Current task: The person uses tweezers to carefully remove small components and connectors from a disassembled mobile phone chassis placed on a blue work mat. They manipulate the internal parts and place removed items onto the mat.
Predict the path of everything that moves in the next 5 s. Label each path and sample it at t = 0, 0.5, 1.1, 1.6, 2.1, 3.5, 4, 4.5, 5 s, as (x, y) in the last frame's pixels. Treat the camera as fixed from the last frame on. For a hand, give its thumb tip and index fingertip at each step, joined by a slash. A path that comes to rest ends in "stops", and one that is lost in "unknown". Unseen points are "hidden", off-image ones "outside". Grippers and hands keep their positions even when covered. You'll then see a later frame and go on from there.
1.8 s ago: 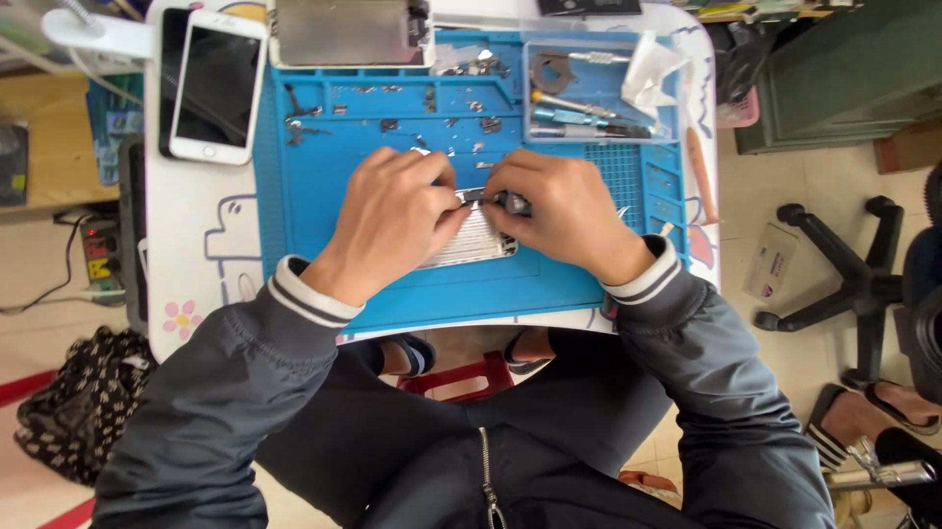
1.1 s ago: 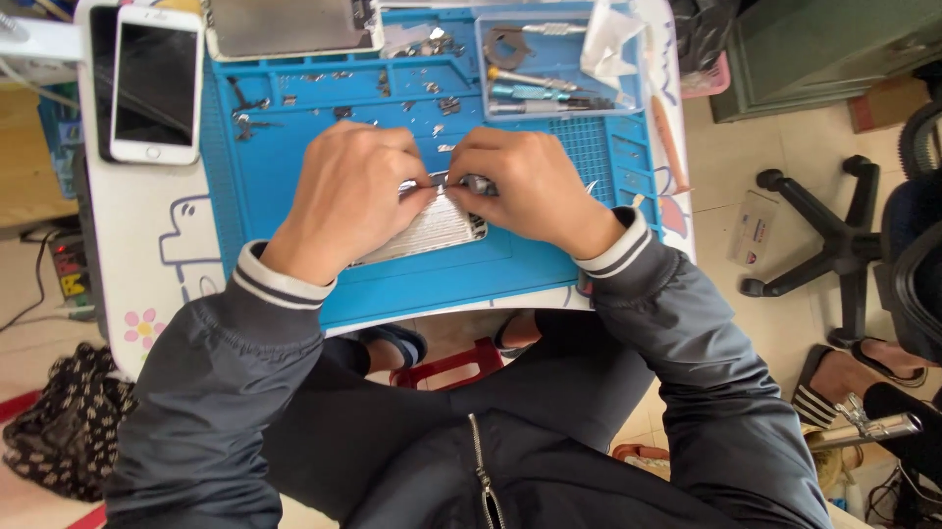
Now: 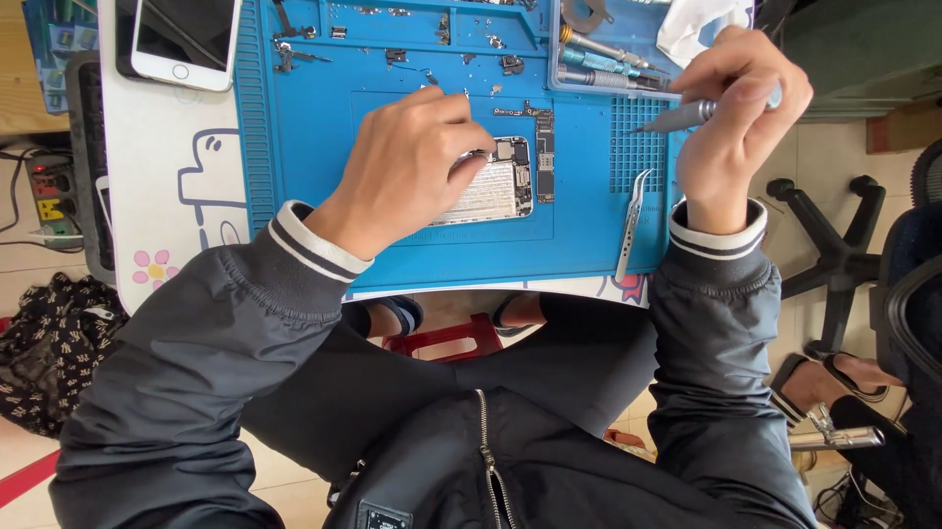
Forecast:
gray precision screwdriver: (704, 112) (667, 120) (534, 158) (535, 161) (547, 160) (650, 52) (629, 60) stops
curved metal tweezers: (631, 225) (631, 225) (631, 225) (631, 225) (631, 225) (631, 225) (628, 228) (646, 250) (658, 128)
left hand: (486, 153)/(485, 149) (459, 151)/(473, 160) (456, 156)/(445, 189) (460, 166)/(457, 204) (471, 177)/(478, 181) (473, 183)/(483, 172) stops
right hand: (763, 88)/(675, 86) (638, 102)/(596, 112) (506, 147)/(505, 151) (514, 146)/(507, 147) (505, 152)/(513, 159) (649, 42)/(643, 44) (657, 228)/(626, 231) (636, 223)/(645, 235) (631, 97)/(633, 102)

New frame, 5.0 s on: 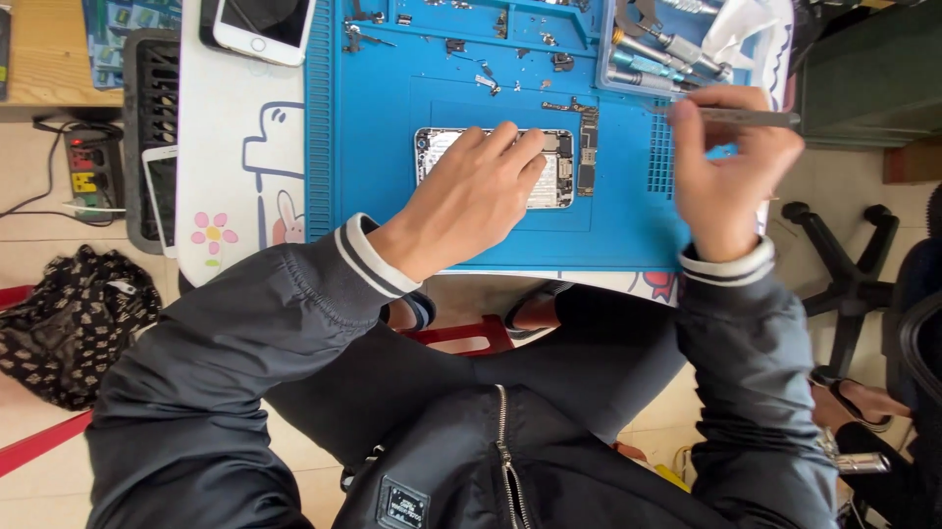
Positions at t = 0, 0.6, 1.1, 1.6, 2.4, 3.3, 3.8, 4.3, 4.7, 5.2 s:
curved metal tweezers: (727, 116) (685, 119) (685, 116) (675, 136) (615, 166) (610, 207) (603, 210) (606, 204) (636, 156) (610, 152)
right hand: (683, 96)/(683, 102) (660, 106)/(654, 111) (658, 103)/(647, 117) (638, 126)/(629, 128) (575, 171)/(570, 188) (584, 206)/(574, 203) (576, 202)/(571, 203) (581, 203)/(571, 201) (604, 150)/(599, 148) (581, 146)/(575, 149)

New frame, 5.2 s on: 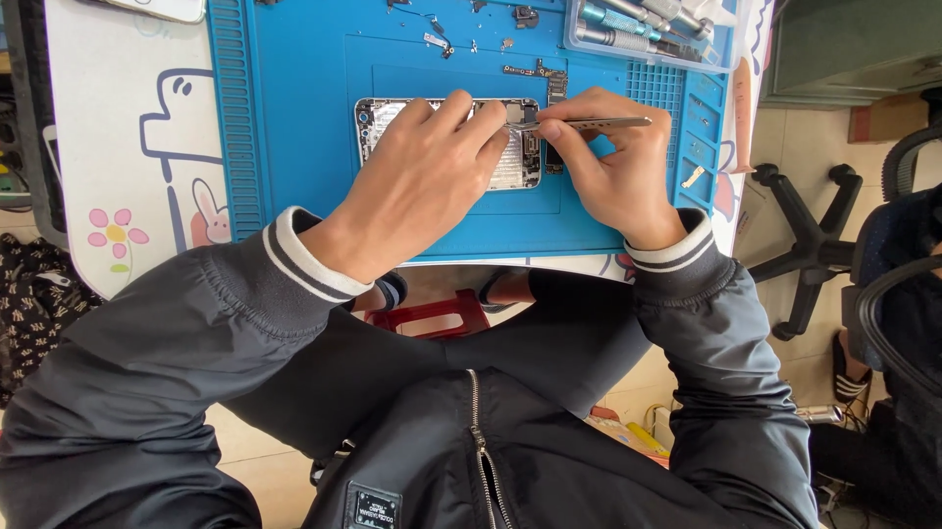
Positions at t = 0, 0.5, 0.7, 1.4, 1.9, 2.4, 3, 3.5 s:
curved metal tweezers: (577, 123) (576, 122) (573, 122) (573, 122) (571, 125) (571, 122) (625, 185) (613, 184)
right hand: (545, 117)/(539, 120) (541, 117)/(535, 120) (541, 119)/(535, 119) (542, 119)/(536, 118) (543, 122)/(535, 118) (544, 120)/(536, 118) (642, 164)/(611, 160) (674, 49)/(664, 42)

